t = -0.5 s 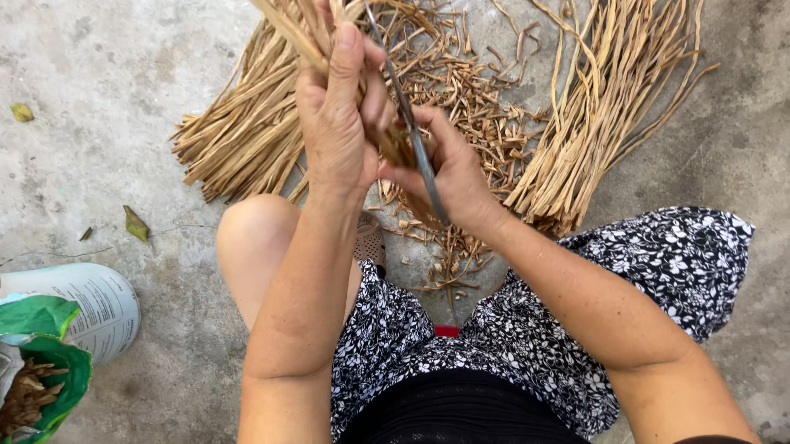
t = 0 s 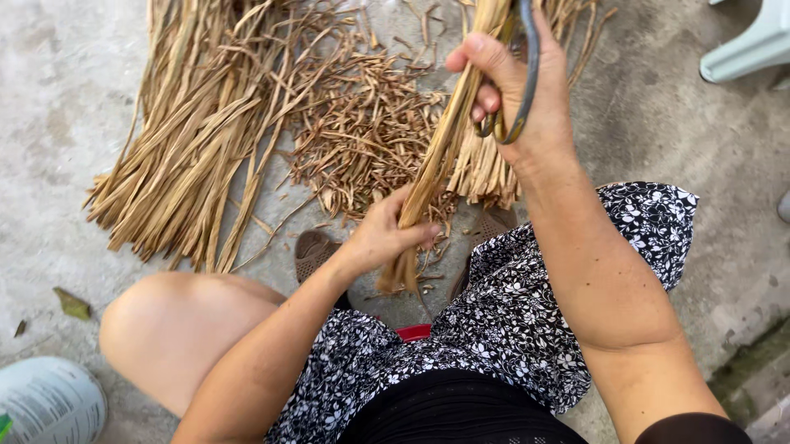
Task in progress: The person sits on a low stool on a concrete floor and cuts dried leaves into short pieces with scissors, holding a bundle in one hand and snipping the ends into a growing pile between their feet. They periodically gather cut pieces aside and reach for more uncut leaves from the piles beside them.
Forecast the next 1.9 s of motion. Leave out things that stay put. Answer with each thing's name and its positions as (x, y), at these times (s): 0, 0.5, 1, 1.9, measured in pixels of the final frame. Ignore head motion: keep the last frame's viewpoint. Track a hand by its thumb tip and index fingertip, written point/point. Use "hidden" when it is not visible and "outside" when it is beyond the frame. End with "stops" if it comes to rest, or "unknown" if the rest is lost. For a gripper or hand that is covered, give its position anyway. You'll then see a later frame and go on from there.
metal scissors: (517, 64) (725, 59) outside outside
bundle of dried leaves: (447, 136) (370, 118) (547, 10) hidden
left hand: (441, 227)/(440, 191) (396, 120)/(391, 124) outside (517, 163)/(501, 121)
right hand: (475, 36)/(488, 20) outside outside outside

